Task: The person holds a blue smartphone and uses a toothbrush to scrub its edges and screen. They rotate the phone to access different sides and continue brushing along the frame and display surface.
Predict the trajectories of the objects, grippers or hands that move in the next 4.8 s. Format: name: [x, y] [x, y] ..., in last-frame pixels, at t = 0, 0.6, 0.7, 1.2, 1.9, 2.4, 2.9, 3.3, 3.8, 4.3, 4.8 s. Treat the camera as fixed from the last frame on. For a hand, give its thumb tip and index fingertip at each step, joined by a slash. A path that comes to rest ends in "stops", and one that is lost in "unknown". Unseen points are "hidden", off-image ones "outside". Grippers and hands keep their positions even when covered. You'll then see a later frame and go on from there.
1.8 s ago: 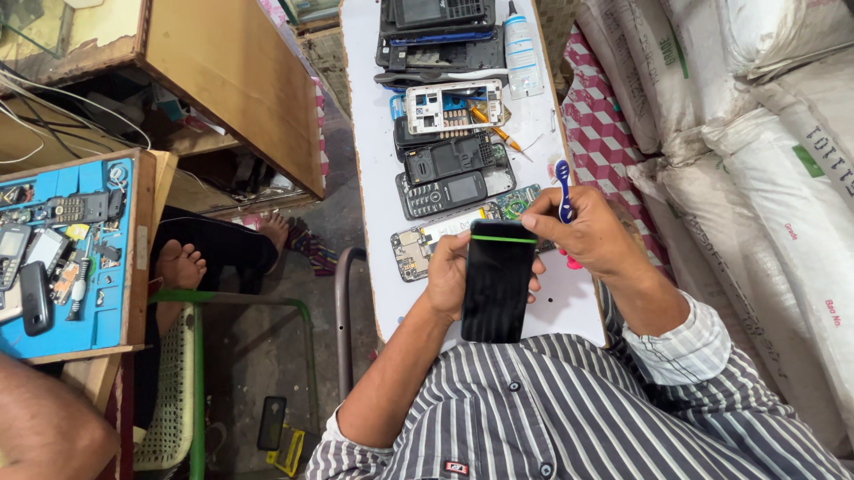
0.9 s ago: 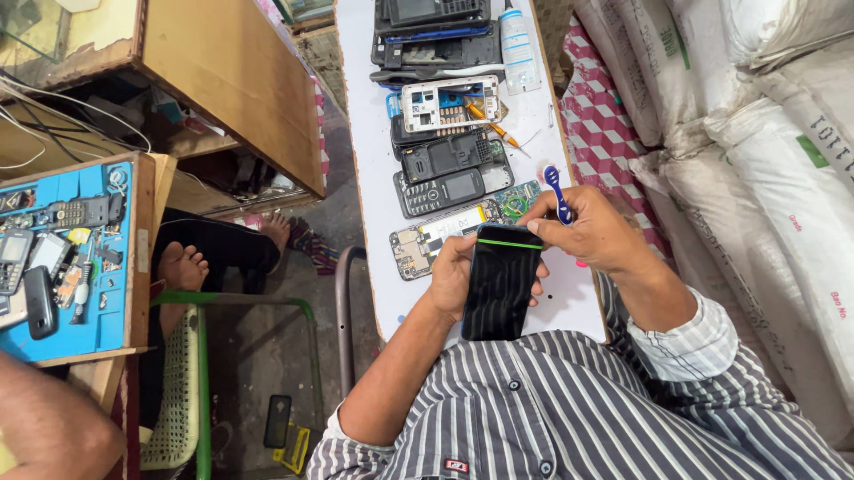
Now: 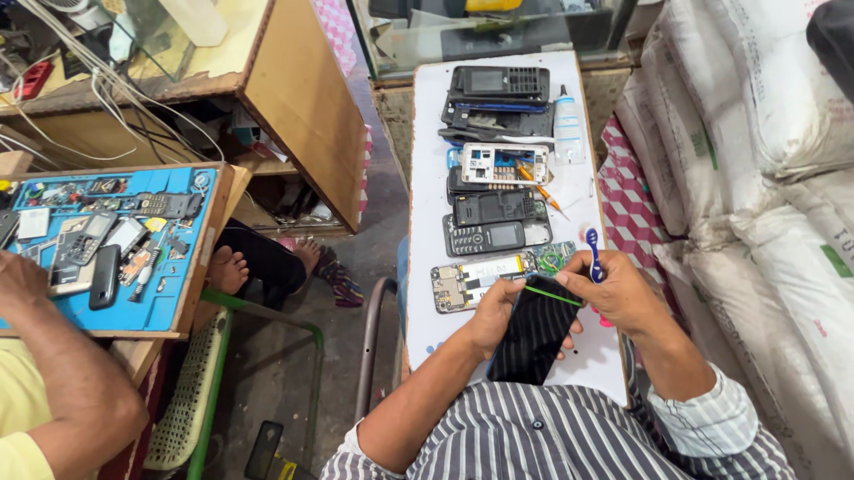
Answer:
blue and pink toothbrush: [598, 275] [604, 279] [604, 279] [601, 295] [586, 291] [604, 286] [614, 285] stops
right hand: [561, 277]/[564, 287] [574, 286]/[561, 282] [575, 287]/[562, 283] [572, 290]/[568, 277] [574, 285]/[575, 270] [565, 282]/[570, 279] [580, 290]/[573, 287] stops

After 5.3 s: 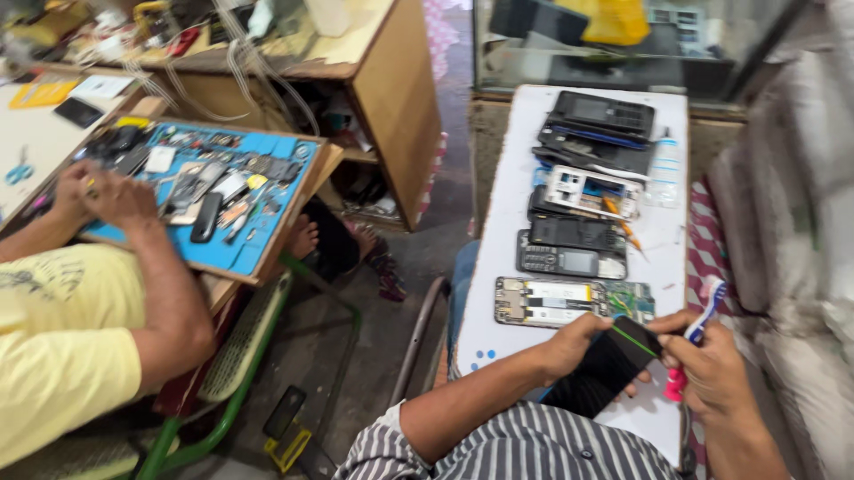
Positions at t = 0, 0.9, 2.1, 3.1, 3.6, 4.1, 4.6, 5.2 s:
right hand: [662, 341]/[654, 331] [660, 337]/[656, 330] [675, 325]/[667, 329] [660, 334]/[653, 328] [646, 325]/[645, 329] [650, 329]/[647, 329] stops

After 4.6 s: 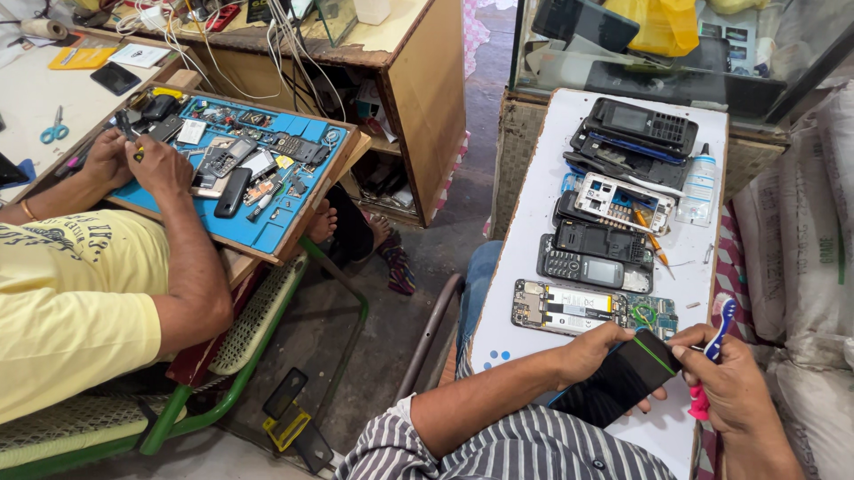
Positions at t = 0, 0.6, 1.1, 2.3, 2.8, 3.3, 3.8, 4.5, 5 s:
blue smartphone with green rubber band: [621, 380] [619, 382] [618, 382] [610, 372] [615, 377] [613, 379] [611, 375] [615, 365] [610, 360]
blue and pink toothbrush: [710, 356] [709, 357] [712, 360] hidden hidden hidden [717, 396] [708, 349] [697, 325]
left hand: [628, 332]/[668, 367] [628, 335]/[668, 367] [627, 336]/[666, 371] [613, 318]/[660, 354] [616, 324]/[669, 357] [614, 325]/[666, 357] [617, 322]/[666, 361] [619, 305]/[672, 343] [610, 298]/[668, 339]
right hand: [677, 352]/[675, 348] [672, 350]/[674, 352] [678, 357]/[674, 353] outside unknown

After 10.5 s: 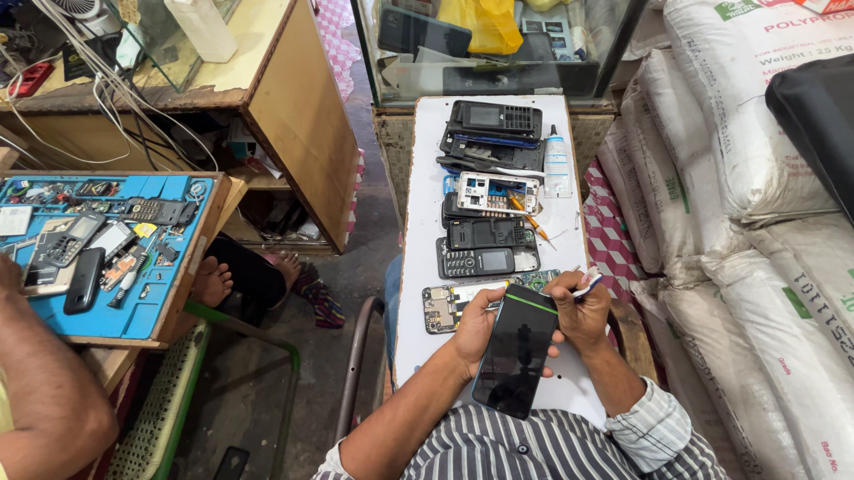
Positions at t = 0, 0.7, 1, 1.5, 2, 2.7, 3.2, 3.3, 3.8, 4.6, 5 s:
right hand: [555, 292]/[551, 296] [547, 294]/[550, 294] [549, 294]/[554, 294] [549, 294]/[549, 297] [558, 294]/[534, 290] [559, 296]/[539, 292] [561, 293]/[554, 297] [563, 292]/[552, 295] [556, 291]/[545, 293] [556, 286]/[535, 283] [554, 288]/[539, 290]

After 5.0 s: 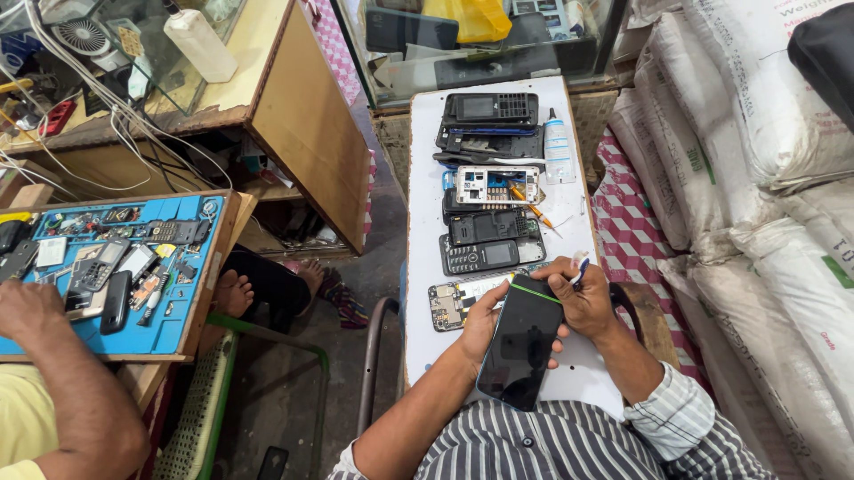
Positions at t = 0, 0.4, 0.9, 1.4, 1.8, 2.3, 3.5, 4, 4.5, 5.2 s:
left hand: [506, 280]/[558, 297] [505, 281]/[556, 300] [506, 283]/[557, 307] [505, 282]/[558, 308] [505, 282]/[558, 304] [504, 283]/[556, 303] [485, 274]/[553, 294] [501, 280]/[557, 307] [502, 280]/[555, 314] [489, 279]/[547, 292]

